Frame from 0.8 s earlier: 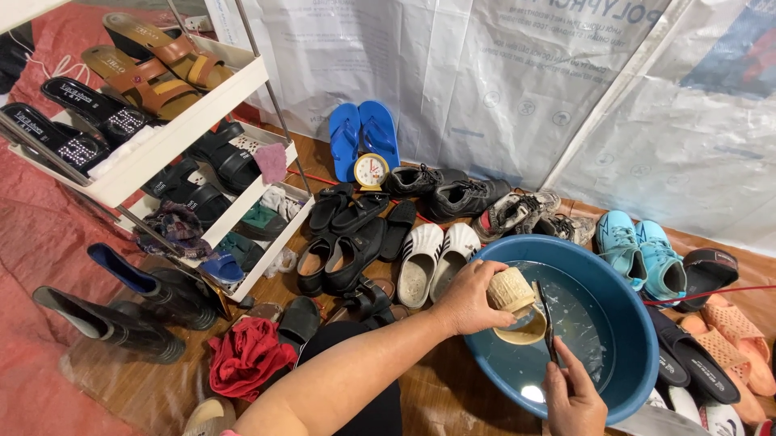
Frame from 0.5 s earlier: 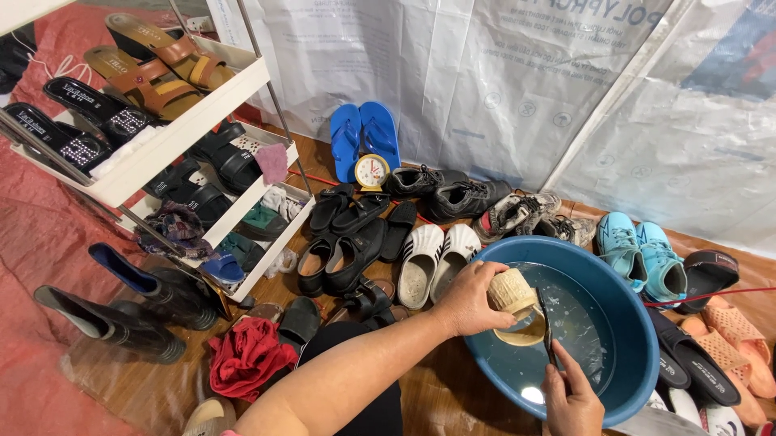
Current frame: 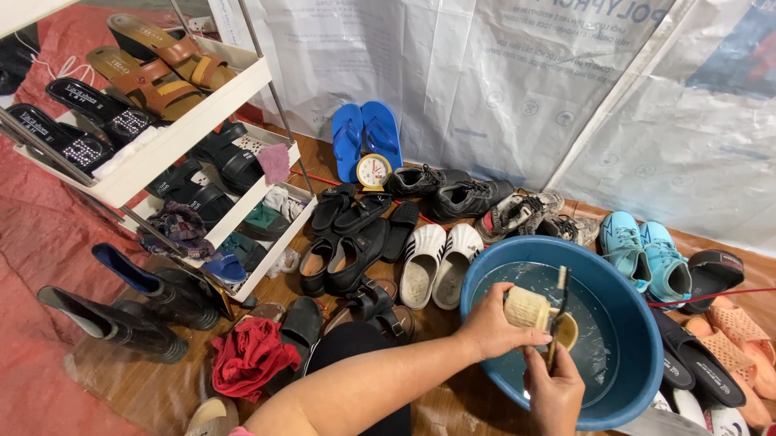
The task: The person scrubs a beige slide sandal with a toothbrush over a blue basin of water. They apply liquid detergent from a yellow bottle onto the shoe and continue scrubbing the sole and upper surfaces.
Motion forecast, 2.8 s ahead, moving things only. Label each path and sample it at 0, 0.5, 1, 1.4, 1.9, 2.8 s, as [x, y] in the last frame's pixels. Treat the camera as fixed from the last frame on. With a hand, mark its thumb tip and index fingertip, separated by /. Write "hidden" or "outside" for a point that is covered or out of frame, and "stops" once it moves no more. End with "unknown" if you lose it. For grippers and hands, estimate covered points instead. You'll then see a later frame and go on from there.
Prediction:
beige slide sandal: [537, 317] [537, 323] [533, 337] [530, 329] [533, 301] [521, 287]
dark toothbrush: [559, 312] [564, 306] [554, 313] [559, 313] [554, 327] [545, 325]
left hand: [544, 337]/[512, 288] [523, 299]/[518, 298] [510, 350]/[553, 292] [499, 350]/[522, 311] [502, 322]/[507, 283] [488, 309]/[490, 272]
right hand: [531, 347]/[532, 342] [514, 343]/[561, 332] [524, 368]/[556, 335] [529, 364]/[570, 324] [548, 371]/[564, 342] [540, 366]/[551, 341]

